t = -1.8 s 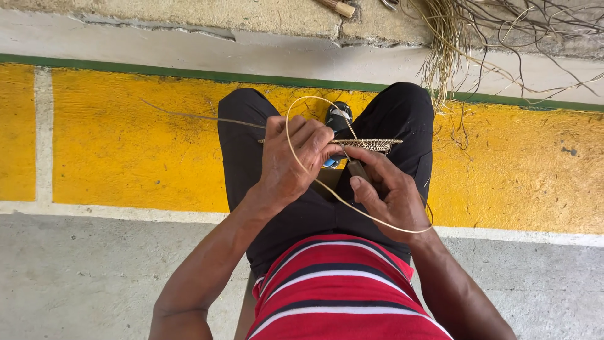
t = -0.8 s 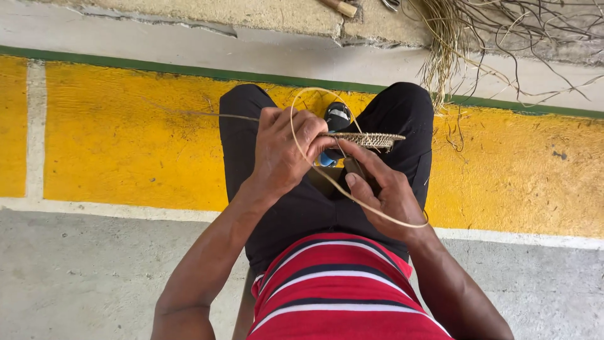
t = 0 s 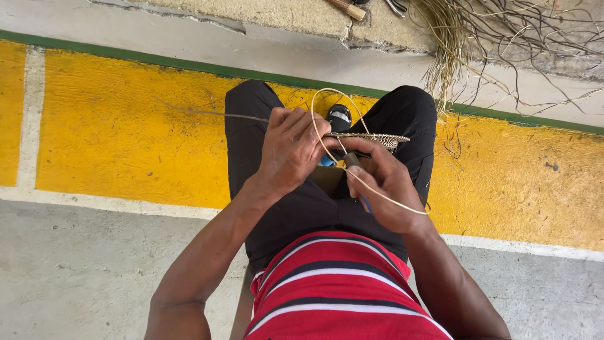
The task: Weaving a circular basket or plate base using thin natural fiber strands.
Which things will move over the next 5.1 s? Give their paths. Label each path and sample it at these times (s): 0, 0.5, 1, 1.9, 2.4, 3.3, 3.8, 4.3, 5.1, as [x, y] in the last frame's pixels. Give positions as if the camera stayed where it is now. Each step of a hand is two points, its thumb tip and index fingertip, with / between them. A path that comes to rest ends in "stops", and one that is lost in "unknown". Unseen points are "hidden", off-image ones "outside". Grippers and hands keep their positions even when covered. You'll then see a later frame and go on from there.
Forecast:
round woven basket base: [340, 139] [339, 137] [338, 137] [351, 145] [346, 142] [347, 130] [338, 130] stops
awl with blue and brown handle: [358, 178] [353, 170] [350, 166] [382, 229] stops
long pale weaving fiber strand: [340, 163] [341, 163] [341, 162] [280, 216] [280, 228] [354, 196] [356, 180] [323, 212] [474, 141]
left hand: [337, 141]/[327, 129] [336, 140]/[327, 127] [333, 138]/[324, 123] [348, 164]/[343, 154] [349, 177]/[354, 166] [360, 137]/[363, 124] [355, 118]/[365, 103] [355, 119]/[366, 105] [360, 104]/[354, 101]
right hand: [350, 172]/[346, 143] [347, 175]/[342, 142] [342, 172]/[339, 134] [398, 208]/[397, 198] [363, 169]/[373, 162] [381, 117]/[381, 109] [427, 116]/[404, 130] [399, 126]/[388, 128] [433, 143]/[418, 139]

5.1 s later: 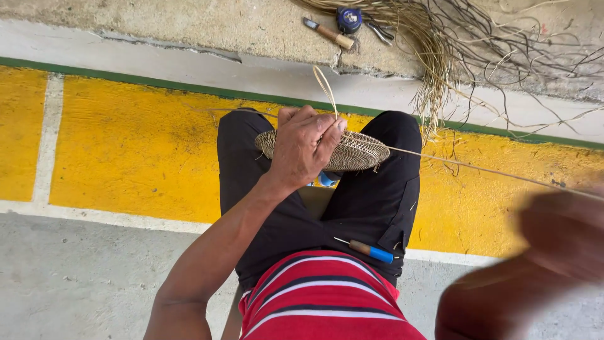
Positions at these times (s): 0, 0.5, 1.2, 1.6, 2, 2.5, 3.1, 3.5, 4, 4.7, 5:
long pale weaving fiber strand: [453, 162] [402, 68] [286, 202] [301, 175] [330, 115] [270, 235] [347, 225] [283, 212] [327, 219] [390, 194] [365, 57]
left hand: [345, 126]/[340, 123] [341, 135]/[344, 124] [340, 136]/[338, 126] [339, 137]/[339, 129] [337, 144]/[338, 134] [334, 165]/[337, 153] [329, 164]/[349, 149] [328, 167]/[349, 158] [327, 161]/[344, 149] [329, 157]/[348, 148] [328, 152]/[344, 142]
right hand: [414, 164]/[401, 160] [372, 148]/[378, 151] [350, 141]/[357, 137] [351, 144]/[357, 136] [345, 151]/[353, 143] [350, 140]/[345, 130] [368, 149]/[363, 143] [343, 97]/[343, 105] [342, 114]/[339, 117] [346, 111]/[343, 115] [337, 12]/[325, 20]

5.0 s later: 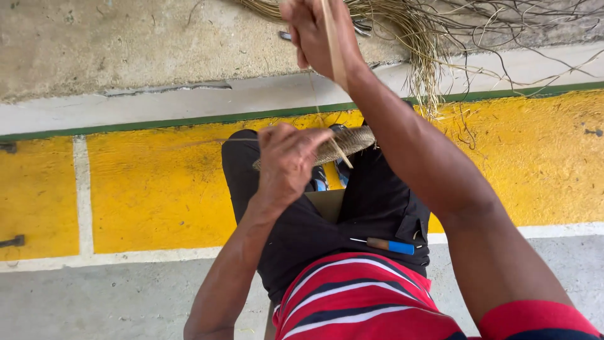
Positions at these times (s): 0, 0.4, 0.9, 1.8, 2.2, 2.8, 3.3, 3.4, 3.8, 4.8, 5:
round woven basket base: [317, 149] [315, 150] [306, 164] [303, 158] [304, 158] [305, 162] [304, 164] [302, 162] [301, 160] [306, 161] [309, 162]
long pale weaving fiber strand: [332, 47] hidden hidden [279, 98] [274, 75] [273, 78] [338, 208] [354, 203] [357, 208] [352, 197] [330, 96]
left hand: [320, 148]/[332, 135] [317, 156]/[325, 141] [319, 135]/[324, 123] [315, 114]/[316, 115] [320, 141]/[311, 125] [317, 142]/[313, 129] [319, 147]/[314, 139] [320, 146]/[314, 138] [314, 155]/[327, 136] [323, 157]/[334, 140] [324, 158]/[337, 143]

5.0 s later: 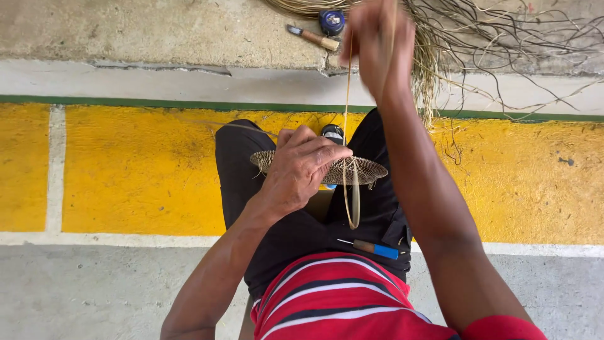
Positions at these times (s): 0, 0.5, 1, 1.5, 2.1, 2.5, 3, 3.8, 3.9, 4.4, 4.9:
round woven basket base: [320, 167] [312, 167] [314, 164] [315, 164] [315, 167] [312, 163] [310, 163] [310, 168] [313, 168] [312, 168] [309, 182]
long pale weaving fiber strand: [347, 104] [365, 194] [337, 90] [344, 116] [354, 152] [443, 157] [384, 62] [420, 147] [393, 228] [383, 214] [328, 266]
left hand: [335, 165]/[351, 152] [331, 162]/[347, 150] [328, 161]/[344, 148] [331, 145]/[331, 137] [325, 142]/[335, 131] [327, 125]/[318, 138] [324, 143]/[323, 133] [327, 161]/[326, 149] [329, 165]/[329, 153] [328, 165]/[333, 153] [321, 213]/[318, 196]
right hand: [362, 24]/[352, 43] [348, 118]/[350, 121] outside/[338, 13] unknown

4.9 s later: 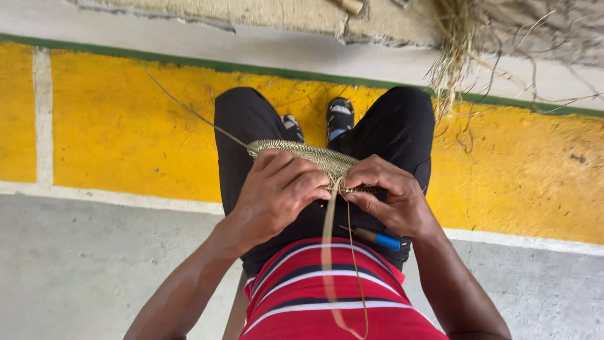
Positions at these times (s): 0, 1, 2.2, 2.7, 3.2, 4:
round woven basket base: [316, 165] [317, 174] [318, 146] [317, 141] [316, 141] [312, 146]
long pale weaving fiber strand: [327, 255] [326, 255] [392, 206] [404, 195] [357, 204] [364, 194]
left hand: [327, 199]/[326, 182] [316, 194]/[301, 175] [351, 133]/[351, 125] [354, 137]/[354, 128] [345, 136]/[365, 123] [344, 144]/[362, 136]
right hand: [349, 200]/[349, 187] [351, 197]/[350, 188] [367, 141]/[367, 131] [380, 116]/[385, 113] [370, 136]/[374, 131] [394, 33]/[380, 43]

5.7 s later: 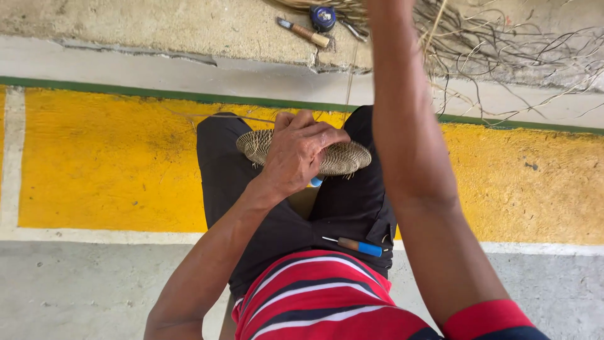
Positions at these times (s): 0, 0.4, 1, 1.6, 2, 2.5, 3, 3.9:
long pale weaving fiber strand: hidden [380, 78] [336, 135] [355, 66] [356, 63] [423, 216] [435, 157] [402, 180]
left hand: [327, 143]/[347, 134] [333, 134]/[339, 124] [342, 124]/[335, 128] [328, 135]/[338, 126] [327, 134]/[339, 122] [327, 145]/[345, 134] [327, 153]/[349, 142] [328, 144]/[346, 129]

